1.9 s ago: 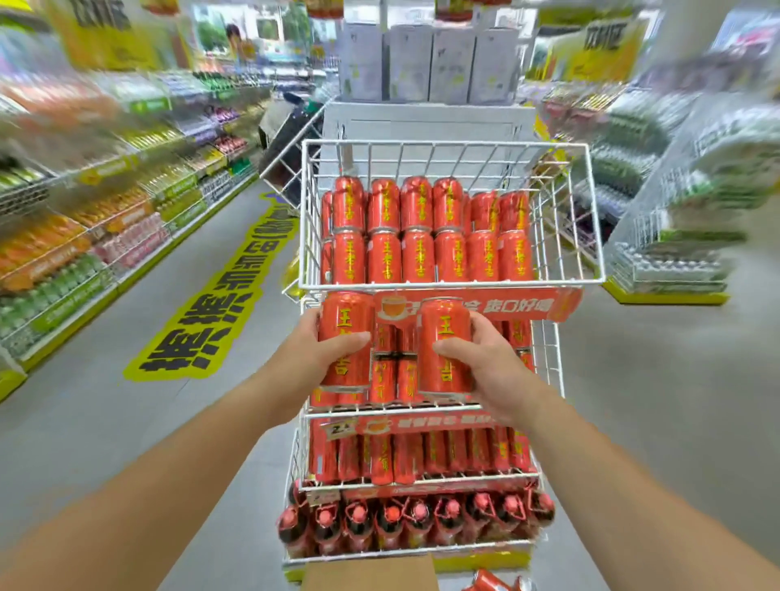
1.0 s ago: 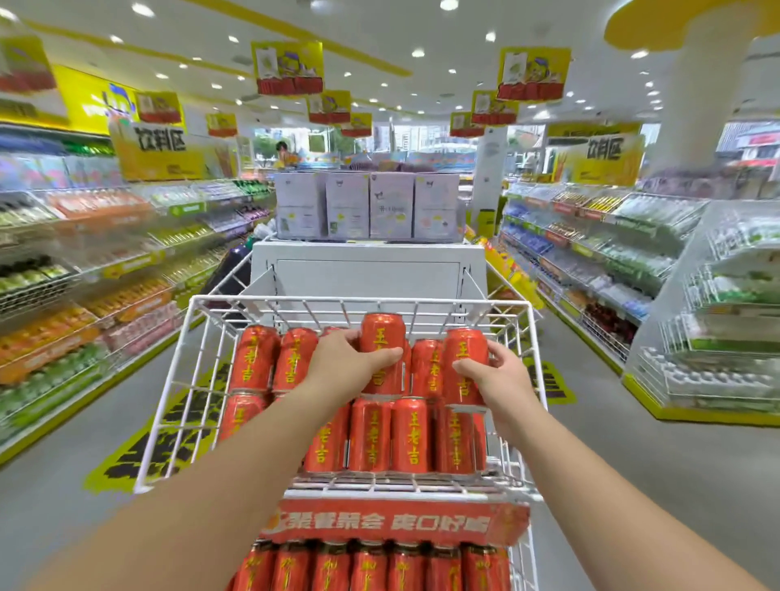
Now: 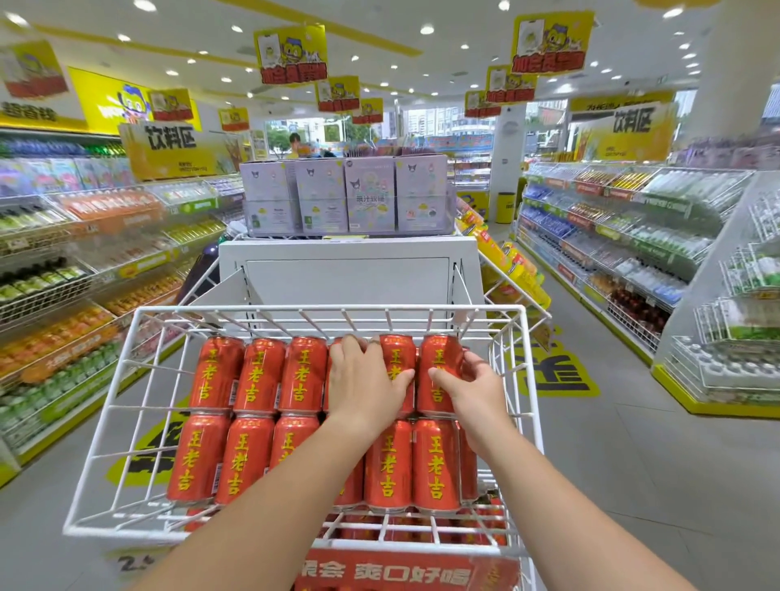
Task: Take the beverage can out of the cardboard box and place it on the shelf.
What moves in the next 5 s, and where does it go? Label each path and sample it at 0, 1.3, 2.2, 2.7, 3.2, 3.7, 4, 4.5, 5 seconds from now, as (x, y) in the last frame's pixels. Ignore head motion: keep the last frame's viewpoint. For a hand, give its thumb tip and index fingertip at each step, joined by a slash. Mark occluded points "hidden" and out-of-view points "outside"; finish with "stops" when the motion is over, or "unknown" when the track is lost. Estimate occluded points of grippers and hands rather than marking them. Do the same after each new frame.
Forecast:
left hand: (412, 362)/(375, 347) (342, 501)/(318, 387) outside outside outside outside outside outside outside
right hand: (428, 371)/(452, 353) (376, 446)/(416, 379) outside outside outside outside outside outside outside

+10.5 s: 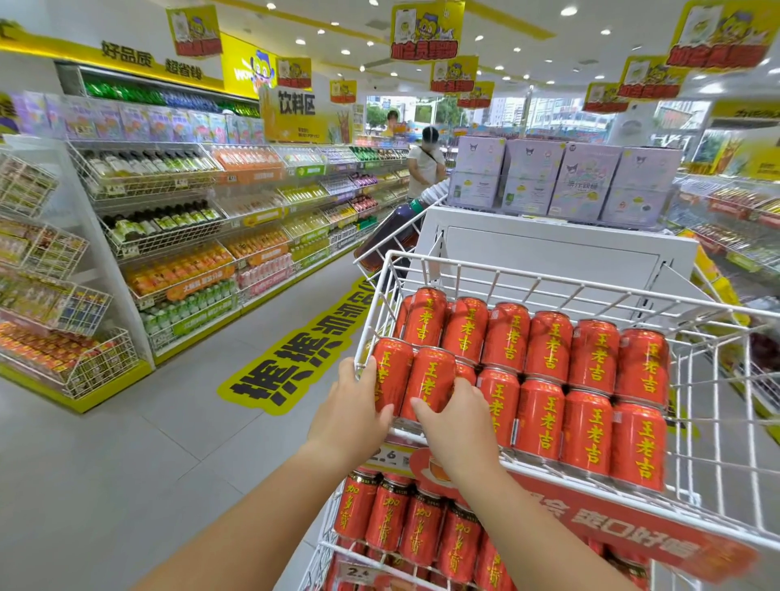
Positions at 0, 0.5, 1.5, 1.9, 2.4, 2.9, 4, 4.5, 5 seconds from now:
left hand: (390, 400)/(369, 351) (386, 413)/(370, 357) outside/(307, 579) outside outside outside outside outside outside
right hand: (416, 394)/(439, 392) (411, 410)/(450, 377) outside outside outside outside outside outside outside

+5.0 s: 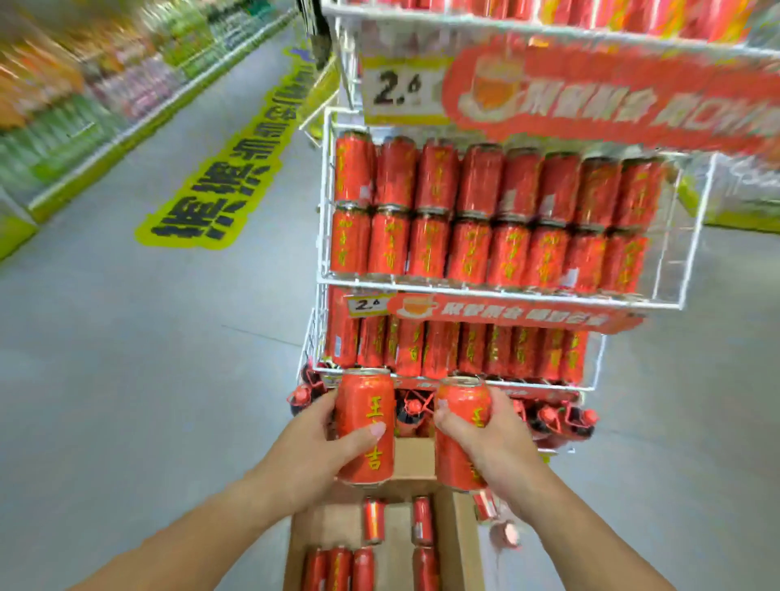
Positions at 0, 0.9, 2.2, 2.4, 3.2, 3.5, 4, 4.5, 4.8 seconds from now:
red beverage can: (366, 426) outside outside outside outside stops
red beverage can: (462, 434) outside outside outside outside stops
left hand: (387, 430)/(376, 398) outside outside outside outside outside outside (424, 135)/(403, 17) (369, 301)/(354, 208)
right hand: (432, 410)/(451, 403) outside outside outside outside outside outside (501, 114)/(578, 32) (439, 296)/(486, 219)

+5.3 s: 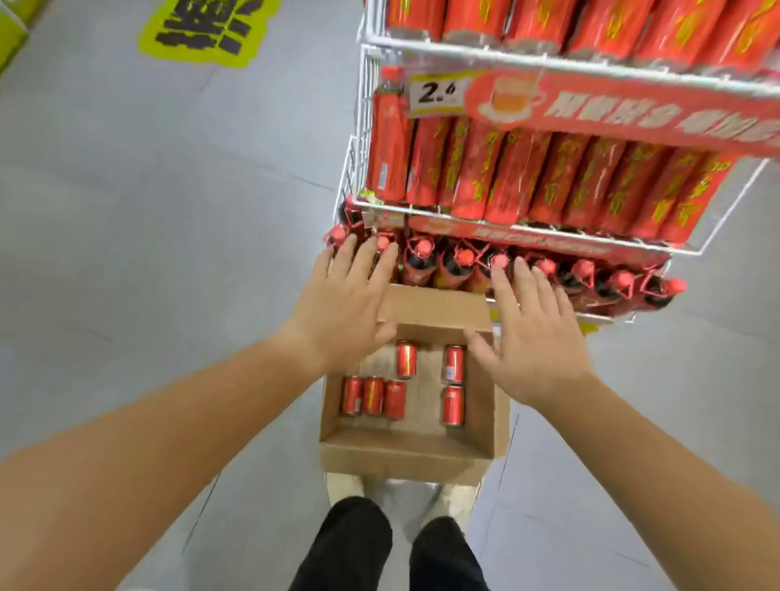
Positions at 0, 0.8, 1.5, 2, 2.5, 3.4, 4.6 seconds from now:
red beverage can: (373, 396) (373, 396) (373, 396) (389, 394) (389, 398) (395, 364) hidden
red beverage can: (406, 361) (406, 361) (390, 355) (396, 356) (404, 360) (429, 356) hidden
left hand: (395, 318)/(383, 249) (374, 398)/(373, 363) (372, 415)/(371, 371) (393, 405)/(390, 373) (399, 403)/(386, 383) (403, 375)/(398, 356) unknown
right hand: (469, 328)/(499, 267) (412, 382)/(426, 355) (402, 360)/(414, 361) (401, 361)/(411, 367) (410, 365)/(415, 364) (430, 356)/(437, 349) unknown

